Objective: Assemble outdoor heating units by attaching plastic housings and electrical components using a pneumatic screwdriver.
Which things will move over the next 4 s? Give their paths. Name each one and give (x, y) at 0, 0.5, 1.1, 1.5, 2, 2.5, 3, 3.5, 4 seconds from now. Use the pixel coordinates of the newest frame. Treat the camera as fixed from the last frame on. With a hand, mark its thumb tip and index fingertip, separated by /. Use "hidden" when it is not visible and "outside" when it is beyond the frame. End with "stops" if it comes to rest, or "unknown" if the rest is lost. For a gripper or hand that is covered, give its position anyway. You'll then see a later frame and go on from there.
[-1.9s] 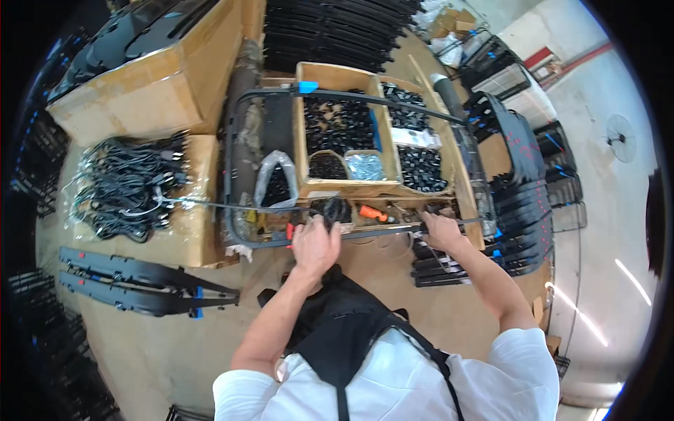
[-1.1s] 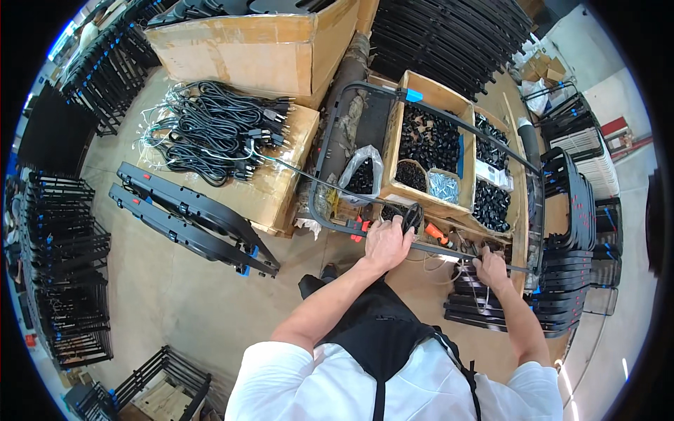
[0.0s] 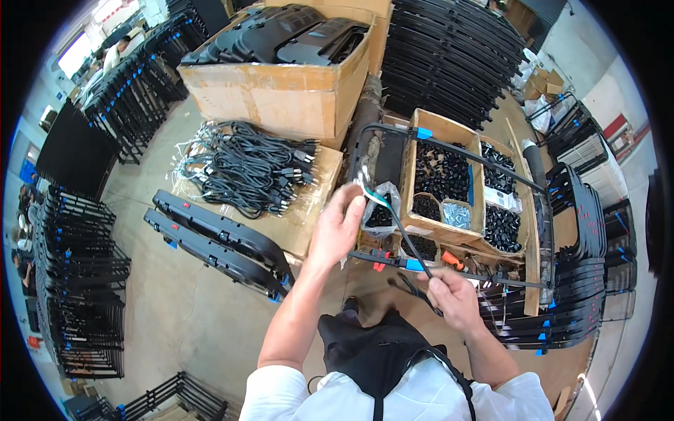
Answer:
black power cord: (413, 250) (442, 293) (424, 317) (406, 323) (384, 306) (379, 306) (382, 303) (372, 309) (371, 308)
left hand: (358, 202)/(357, 188) (413, 241)/(421, 246) (390, 291)/(391, 284) (386, 291)/(379, 286) (364, 270)/(365, 276) (363, 271)/(364, 279) (359, 268)/(365, 273) (362, 269)/(365, 275) (355, 267)/(360, 272)
right hand: (433, 282)/(421, 280) (451, 318)/(442, 315) (439, 336)/(430, 337) (430, 341)/(424, 338) (404, 327)/(399, 328) (398, 328)/(393, 332) (399, 324)/(394, 327) (392, 327)/(386, 330) (387, 329)/(382, 332)

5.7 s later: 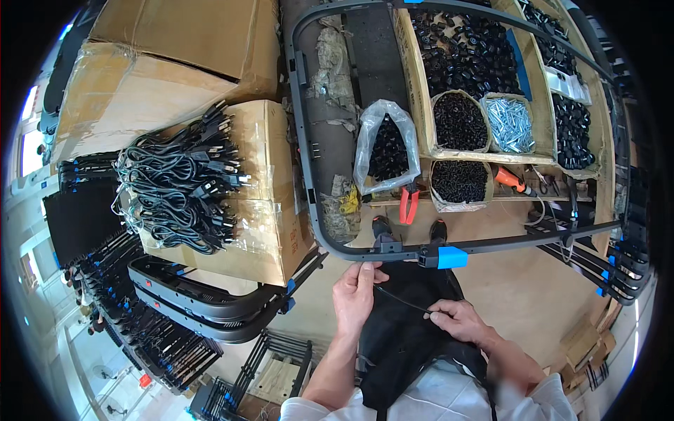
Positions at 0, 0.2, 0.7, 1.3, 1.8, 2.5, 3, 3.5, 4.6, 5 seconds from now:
black power cord: (400, 301) (401, 301) (394, 291) (378, 253) (382, 253) (367, 226) (364, 220) (369, 210) (375, 210) (374, 207)
left hand: (370, 263)/(380, 266) (368, 261)/(378, 263) (353, 278)/(352, 265) (381, 260)/(395, 264) (377, 276)/(385, 273) (370, 261)/(382, 259) (376, 247)/(386, 244) (378, 245)/(388, 241) (380, 240)/(390, 237) (382, 238)/(387, 240)
right hand: (432, 318)/(427, 315) (430, 319)/(426, 316) (422, 316)/(418, 317) (389, 240)/(407, 233) (393, 167)/(392, 181) (361, 166)/(375, 171) (343, 195)/(357, 196) (398, 144)/(399, 144) (401, 151)/(396, 143) (403, 150)/(398, 143)

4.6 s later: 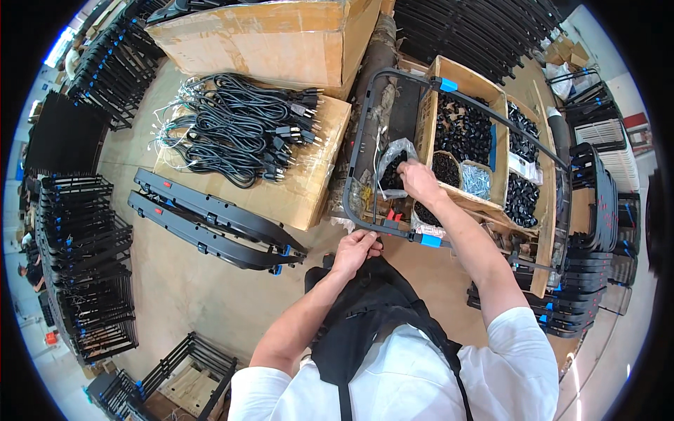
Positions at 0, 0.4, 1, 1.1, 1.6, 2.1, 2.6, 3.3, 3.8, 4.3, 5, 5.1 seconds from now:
black power cord: (375, 210) (376, 207) (377, 212) (374, 213) (365, 233) (370, 229) (372, 232) (369, 232) (370, 234) (370, 234) (363, 239) (362, 236)
small black cord clip: hidden (405, 167) (402, 255) (394, 262) (371, 236) (370, 234) (368, 238) stops
red-handled pliers: (394, 216) (394, 216) (394, 216) (394, 216) (394, 216) (394, 216) (394, 216) (394, 216) (394, 216) (394, 216) (388, 267) (384, 272)
left hand: (373, 233)/(379, 236) (375, 231)/(376, 236) (374, 233)/(375, 238) (374, 232)/(374, 237) (369, 230)/(368, 237) (367, 238)/(366, 242) (366, 242)/(369, 236) (366, 242)/(371, 243) (365, 243)/(370, 242) (360, 245)/(365, 249) (365, 244)/(371, 247) (365, 244)/(370, 247)
right hand: (403, 177)/(401, 172) (406, 176)/(403, 171) (405, 254)/(405, 247) (399, 260)/(396, 255) (374, 235)/(369, 233) (379, 239)/(375, 227) (374, 239)/(374, 235) (372, 241)/(369, 236) (371, 241)/(370, 235) (382, 263)/(391, 250) (380, 271)/(385, 272) (379, 283)/(387, 268)

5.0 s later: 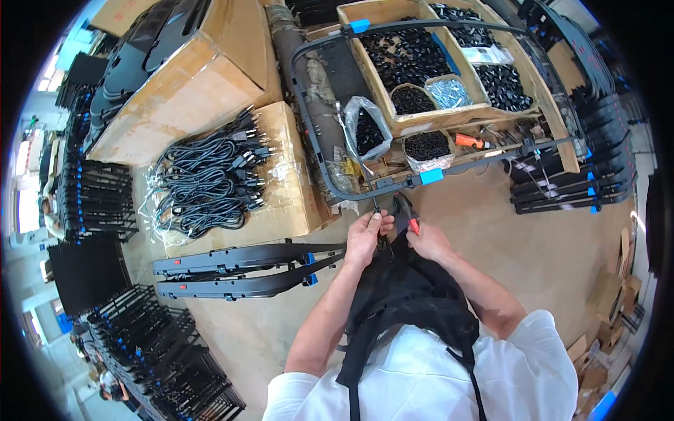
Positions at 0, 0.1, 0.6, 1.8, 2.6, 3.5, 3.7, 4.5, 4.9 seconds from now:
red-handled pliers: (412, 222) (408, 230) (396, 232) (386, 224) (395, 229) (398, 174) stops
black vented plastic housing: hidden hidden hidden hidden hidden (150, 31) (149, 40) (317, 75) (320, 101)
left hand: (378, 213)/(386, 213) (378, 213)/(386, 213) (372, 214)/(379, 219) (370, 163)/(359, 171) (370, 160)/(361, 169) (170, 30)/(147, 36) (190, 33)/(153, 44) (350, 129)/(295, 116) (354, 143)/(313, 137)
right hand: (409, 230)/(415, 228) (412, 242)/(413, 224) (407, 249)/(399, 212) (380, 245)/(381, 210) (402, 243)/(402, 222) (402, 194)/(401, 199) (443, 204)/(439, 203) (463, 195)/(462, 195) (481, 211)/(479, 208)

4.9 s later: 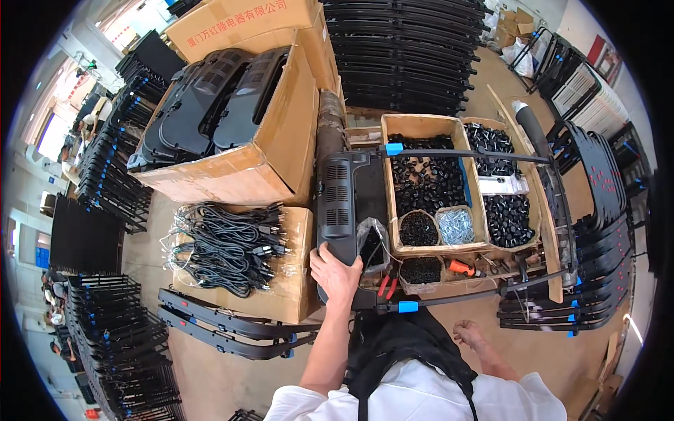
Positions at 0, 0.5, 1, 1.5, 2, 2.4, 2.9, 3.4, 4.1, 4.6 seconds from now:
orange pneumatic screwdriver: (461, 268) (461, 268) (455, 271) (477, 277) (485, 314) (491, 309) (506, 316) (532, 315) (537, 281) (483, 241)
handful of small black screws: hidden hidden hidden hidden hidden hidden (406, 276) (413, 277) (426, 273) (400, 273)
left hand: (356, 259)/(323, 245) (349, 260)/(319, 244) (348, 262)/(314, 245) (410, 275)/(406, 262) (409, 282)/(413, 269) (405, 285)/(413, 277) (417, 270)/(415, 271) (421, 268)/(422, 275) (432, 263)/(436, 269) (397, 252)/(406, 255)
right hand: (454, 329)/(455, 325) (453, 305)/(452, 303) (446, 263)/(438, 269) (475, 273)/(468, 271) (473, 314)/(469, 312) (476, 309)/(472, 305) (492, 316)/(497, 306) (512, 317)/(526, 300) (516, 287)/(528, 261) (467, 253)/(469, 223)

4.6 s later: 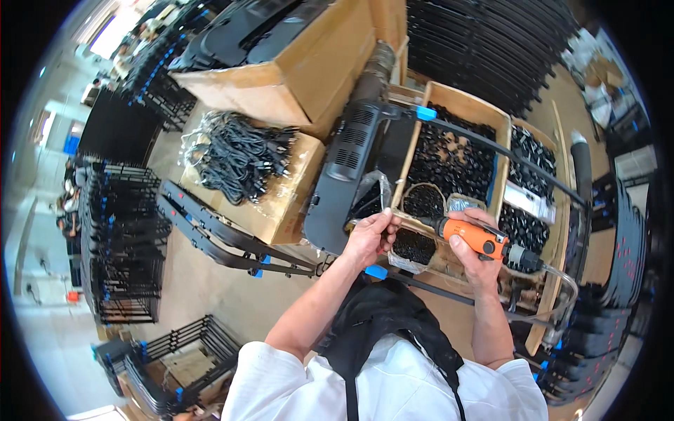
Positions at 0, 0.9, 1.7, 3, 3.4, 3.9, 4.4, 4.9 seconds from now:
orange pneumatic screwdriver: (474, 237) (355, 166) (344, 148) (340, 154) (378, 233) (405, 309) (384, 312) (363, 283)
handful of small black screws: (384, 236) (347, 191) (354, 193) (353, 197) (353, 239) (366, 296) (363, 297) (349, 289)
left hand: (389, 214)/(398, 221) (338, 173)/(347, 174) (345, 177)/(358, 177) (351, 179)/(361, 180) (351, 218)/(361, 221) (362, 276)/(373, 277) (362, 275)/(371, 280) (347, 271)/(357, 276)
right hand: (452, 241)/(467, 212) (340, 176)/(347, 150) (329, 160)/(337, 135) (329, 164)/(333, 143) (361, 241)/(371, 213) (387, 313)/(397, 289) (366, 313)/(373, 291) (350, 284)/(355, 262)

